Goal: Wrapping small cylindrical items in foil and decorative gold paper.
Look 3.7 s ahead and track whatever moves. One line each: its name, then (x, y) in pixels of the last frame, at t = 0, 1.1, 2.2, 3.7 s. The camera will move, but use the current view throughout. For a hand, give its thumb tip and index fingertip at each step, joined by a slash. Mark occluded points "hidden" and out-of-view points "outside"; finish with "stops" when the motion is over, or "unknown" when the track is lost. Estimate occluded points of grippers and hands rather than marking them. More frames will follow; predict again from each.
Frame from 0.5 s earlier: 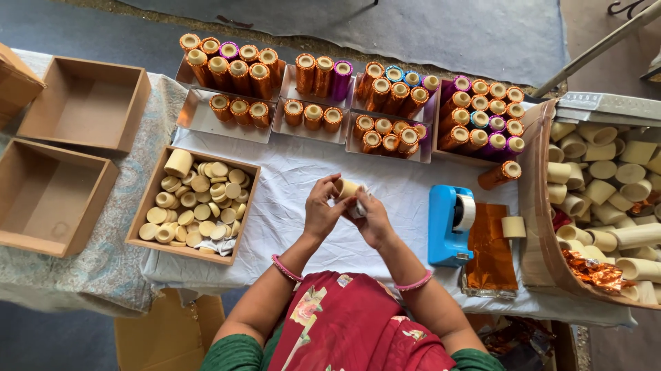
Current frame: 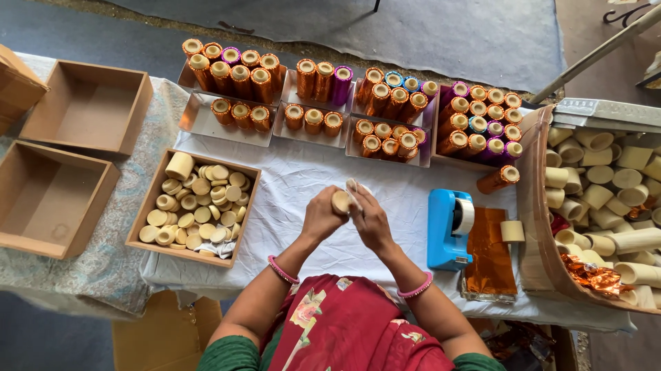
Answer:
small white cloth: (354, 194) (350, 203) (356, 209) (354, 204)
right hand: (351, 204)/(349, 187) (354, 216)/(346, 199) (361, 214)/(357, 210) (355, 215)/(350, 210)

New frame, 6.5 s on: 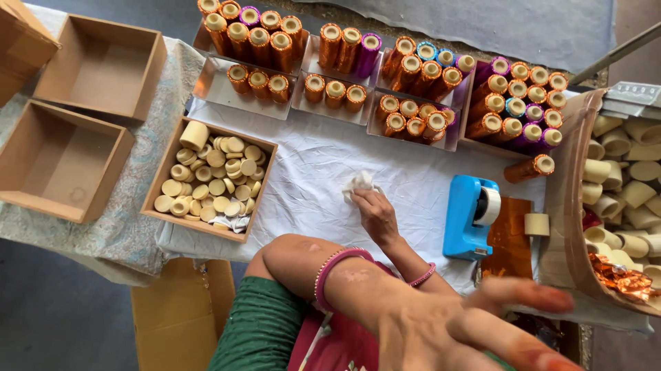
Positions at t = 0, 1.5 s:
small white cloth: (358, 187) (378, 201)
left hand: outside (368, 185)/(362, 180)
right hand: (359, 203)/(353, 195) (377, 197)/(372, 183)

